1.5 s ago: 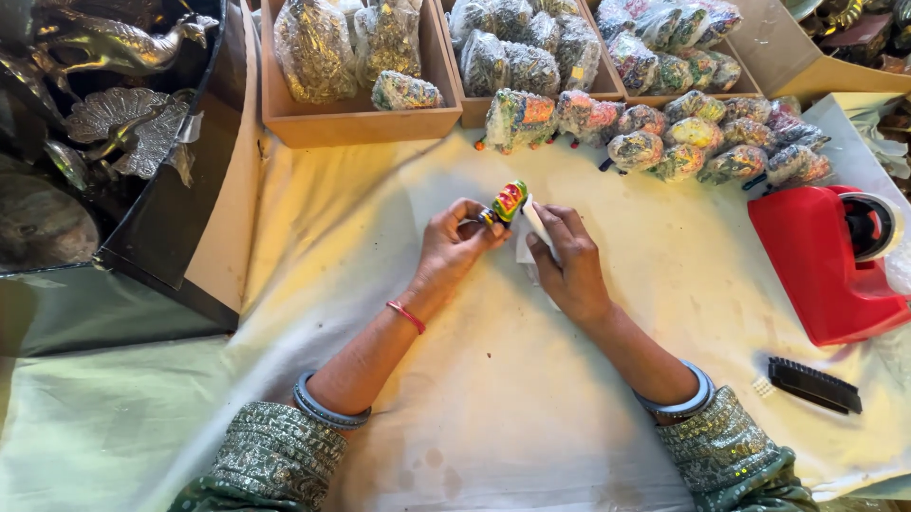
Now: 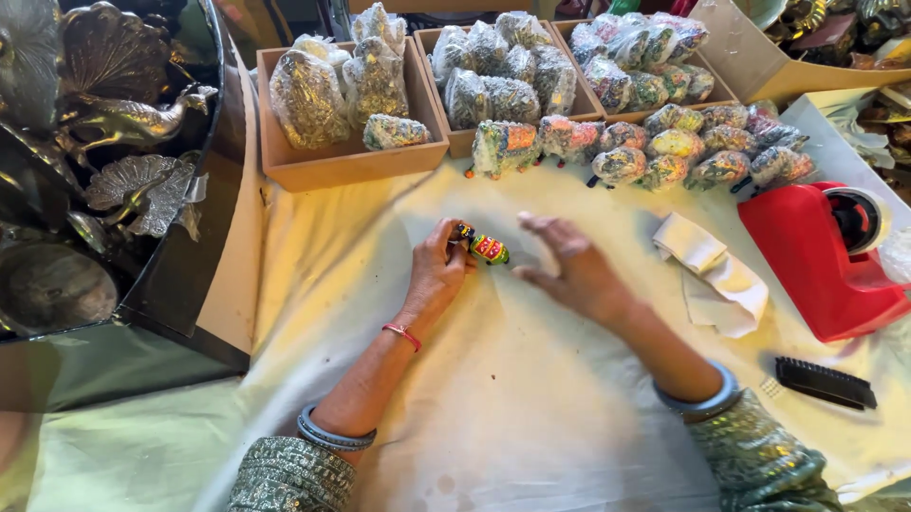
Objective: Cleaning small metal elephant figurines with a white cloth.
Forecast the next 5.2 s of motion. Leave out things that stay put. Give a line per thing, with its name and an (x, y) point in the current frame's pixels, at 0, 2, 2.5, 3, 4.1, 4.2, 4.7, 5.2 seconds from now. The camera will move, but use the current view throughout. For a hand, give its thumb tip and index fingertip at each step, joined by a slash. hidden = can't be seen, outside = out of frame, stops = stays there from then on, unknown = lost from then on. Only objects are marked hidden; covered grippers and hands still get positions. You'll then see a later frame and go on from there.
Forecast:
small colorful painted elephant figurine: (487, 249) (519, 237) (518, 238) (524, 237) (533, 232) (532, 235) stops
right hand: (520, 268)/(527, 221) (524, 265)/(532, 231) (522, 265)/(529, 230) (526, 266)/(548, 215) (536, 253)/(544, 232) (536, 254)/(544, 231) (531, 257)/(543, 240) (538, 261)/(542, 245)

